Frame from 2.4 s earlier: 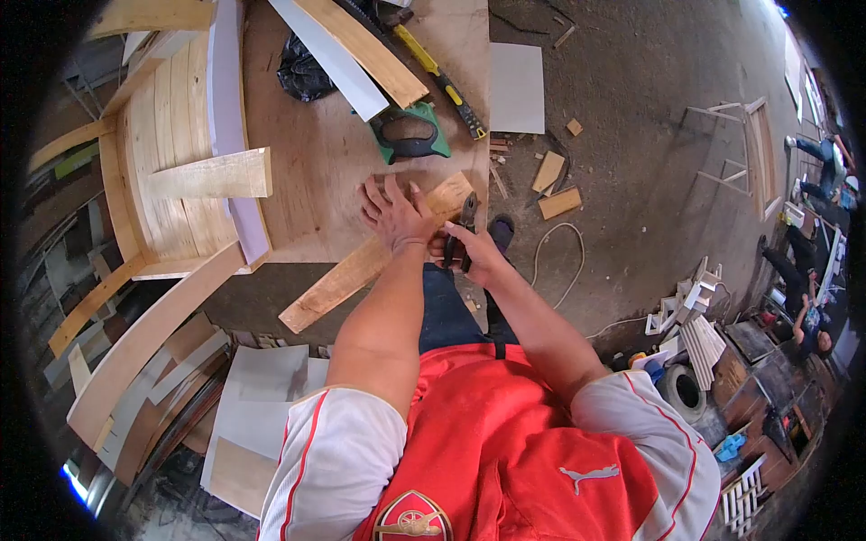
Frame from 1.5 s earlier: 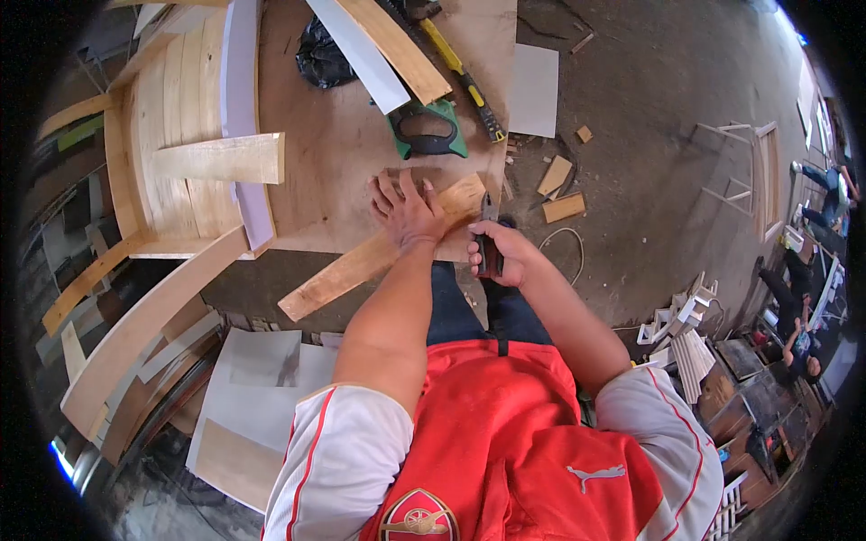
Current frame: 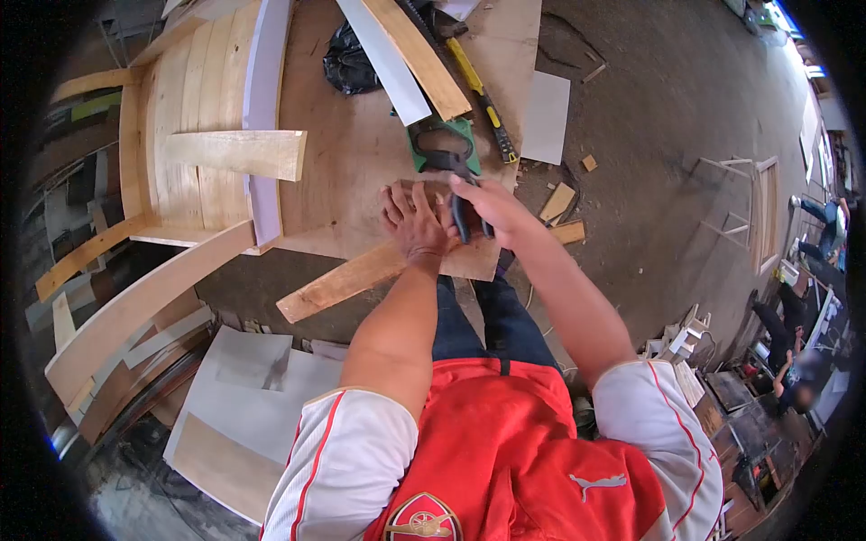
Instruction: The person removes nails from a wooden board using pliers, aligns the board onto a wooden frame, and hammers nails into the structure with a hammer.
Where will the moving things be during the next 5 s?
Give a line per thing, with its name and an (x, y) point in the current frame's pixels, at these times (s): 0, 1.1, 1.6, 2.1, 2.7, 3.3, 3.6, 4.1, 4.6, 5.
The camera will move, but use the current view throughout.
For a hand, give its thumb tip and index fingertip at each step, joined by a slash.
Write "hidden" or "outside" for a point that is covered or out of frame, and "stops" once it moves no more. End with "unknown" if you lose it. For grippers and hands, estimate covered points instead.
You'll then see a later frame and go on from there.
black-handled pliers: (464, 197) (484, 253) (471, 244) (476, 245) (479, 232) (478, 234) (473, 232) (482, 227) (401, 179) (467, 230)
right hand: (451, 176)/(449, 204) (479, 249)/(472, 256) (470, 233)/(460, 246) (477, 235)/(464, 246) (485, 222)/(462, 236) (475, 222)/(456, 238) (472, 222)/(458, 237) (482, 206)/(468, 224) (388, 166)/(390, 189) (465, 226)/(459, 238)

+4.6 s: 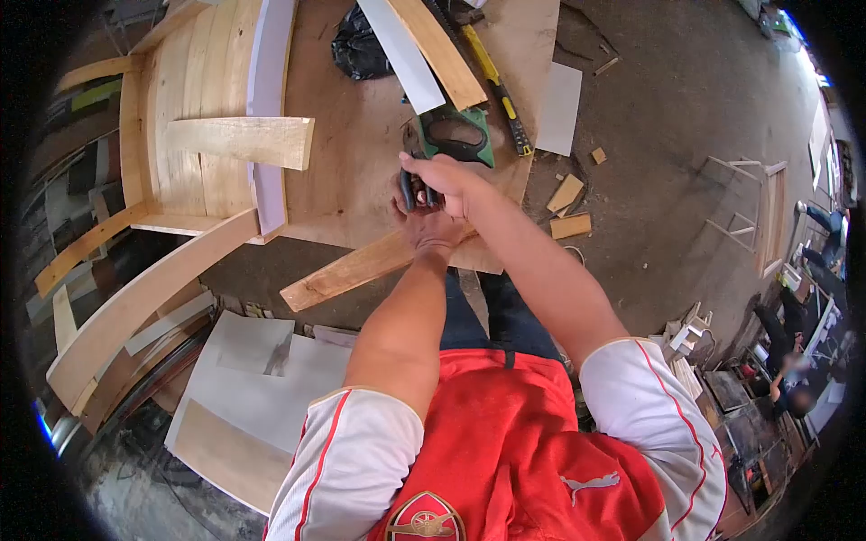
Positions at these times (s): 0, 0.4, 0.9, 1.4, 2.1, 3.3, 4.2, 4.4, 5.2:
black-handled pliers: (413, 169) (480, 224) (511, 243) (521, 237) (513, 226) (512, 237) (493, 239) (491, 238) (498, 231)
left hand: (461, 208)/(433, 177) (448, 190)/(430, 172) stops
right hand: (400, 155)/(401, 180) (478, 220)/(471, 232) (502, 249)/(517, 253) (511, 241)/(528, 252) (497, 219)/(514, 233) (510, 238)/(514, 251) (496, 231)/(484, 245) (497, 230)/(477, 235) (498, 217)/(480, 237)

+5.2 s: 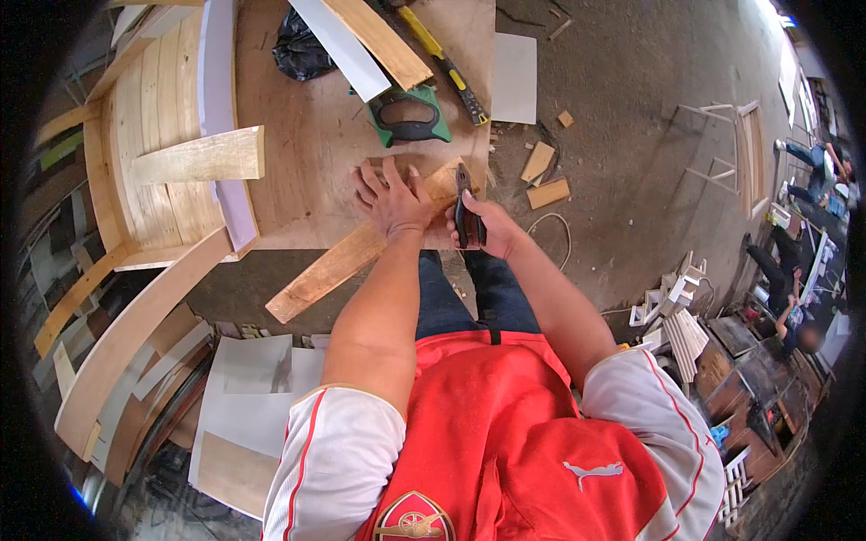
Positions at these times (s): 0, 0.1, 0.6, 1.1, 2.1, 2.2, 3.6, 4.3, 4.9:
black-handled pliers: (467, 206) (466, 204) (466, 203) (451, 178) (465, 205) (463, 207) (380, 184) (459, 204) (471, 200)
right hand: (465, 191)/(450, 215) (462, 193)/(453, 216) (456, 194)/(453, 214) (441, 164)/(438, 200) (459, 195)/(448, 217) (454, 198)/(449, 219) (367, 168)/(364, 190) (450, 216)/(466, 215) (457, 200)/(477, 214)

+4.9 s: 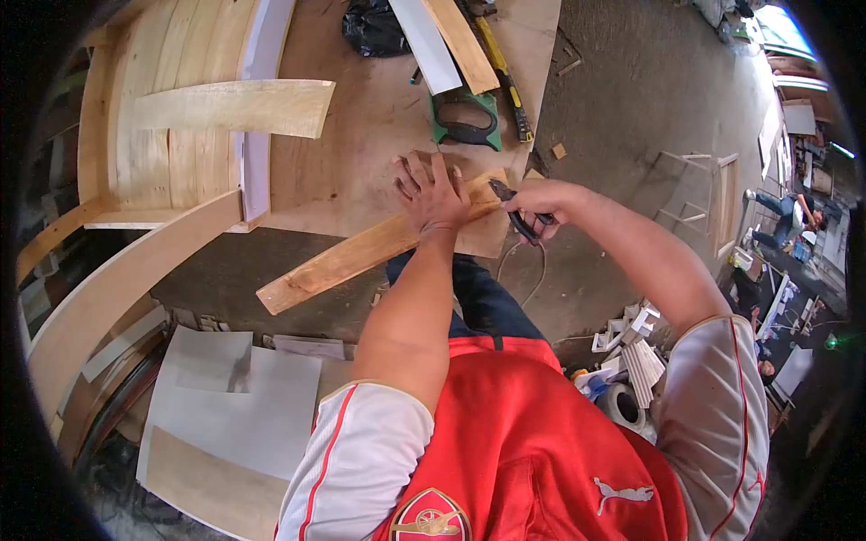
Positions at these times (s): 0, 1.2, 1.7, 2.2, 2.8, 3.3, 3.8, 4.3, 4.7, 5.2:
black-handled pliers: (516, 208) (516, 203) (512, 217) (497, 215) (489, 212) (497, 215) (503, 206) (490, 207) (480, 204) (481, 201)
tapered wooden board: (387, 241) (386, 238) (399, 234) stops
left hand: (455, 172)/(434, 153) (456, 172)/(436, 155) (458, 172)/(437, 154) (457, 172)/(438, 153) (457, 172)/(434, 152) (454, 173)/(434, 155) (453, 172)/(434, 155) (447, 172)/(436, 155) (437, 179)/(435, 161) (436, 177)/(433, 160)
right hand: (503, 206)/(517, 222) (510, 218)/(514, 218) (505, 215)/(499, 222) (496, 206)/(484, 214) (485, 203)/(476, 216) (500, 204)/(478, 212) (505, 198)/(482, 203) (502, 196)/(470, 201) (488, 196)/(466, 193) (491, 185)/(464, 187)

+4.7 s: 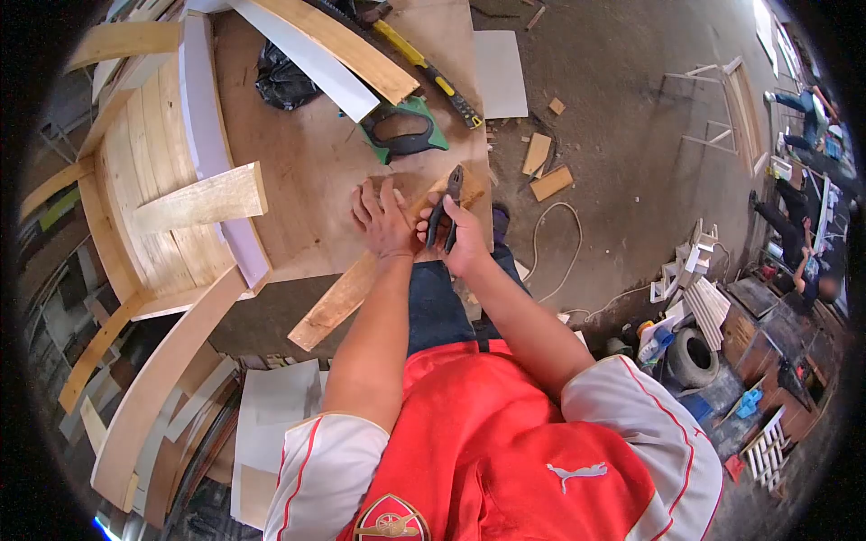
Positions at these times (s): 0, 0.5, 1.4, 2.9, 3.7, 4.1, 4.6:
black-handled pliers: (447, 207) (446, 203) (449, 202) (486, 139) (408, 194) (447, 203) (447, 201)
left hand: (399, 196)/(389, 180) (398, 193)/(388, 178) (400, 193)/(388, 177) (404, 195)/(390, 179) (416, 203)/(394, 182) (401, 192)/(387, 177) (401, 191)/(387, 178)
right hand: (451, 196)/(430, 200) (449, 185)/(426, 195) (439, 191)/(437, 199) (470, 112)/(464, 150) (399, 194)/(400, 209) (446, 192)/(431, 210) (440, 187)/(426, 202)

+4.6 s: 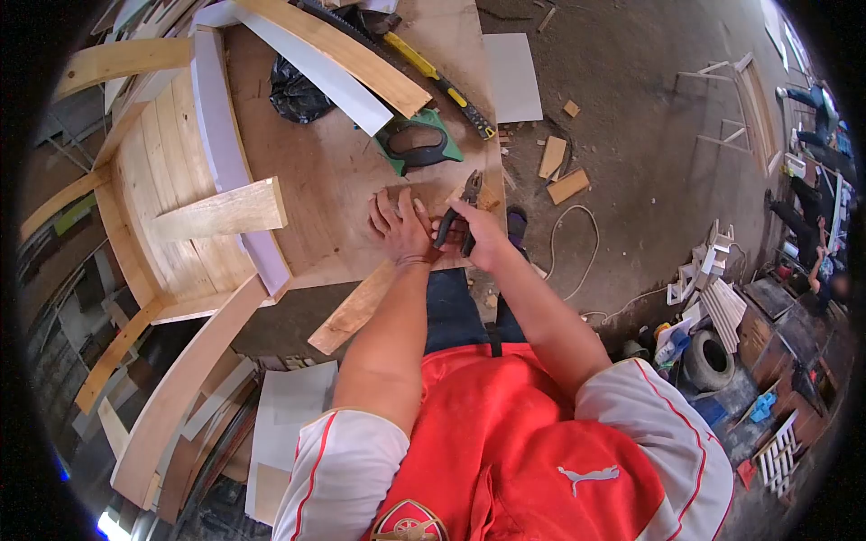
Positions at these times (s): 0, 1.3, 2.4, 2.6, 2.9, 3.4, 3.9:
black-handled pliers: (463, 212) (465, 211) (403, 216) (483, 246) (519, 244) (524, 235) (521, 226)
left hand: (418, 202)/(403, 190) (417, 206)/(405, 190) (430, 220)/(409, 200) (416, 205)/(403, 191) stops
right hand: (456, 198)/(442, 213) (451, 200)/(441, 211) (388, 212)/(395, 230) (471, 250)/(475, 264) (509, 251)/(514, 259) (513, 246)/(526, 247) (511, 234)/(531, 237)

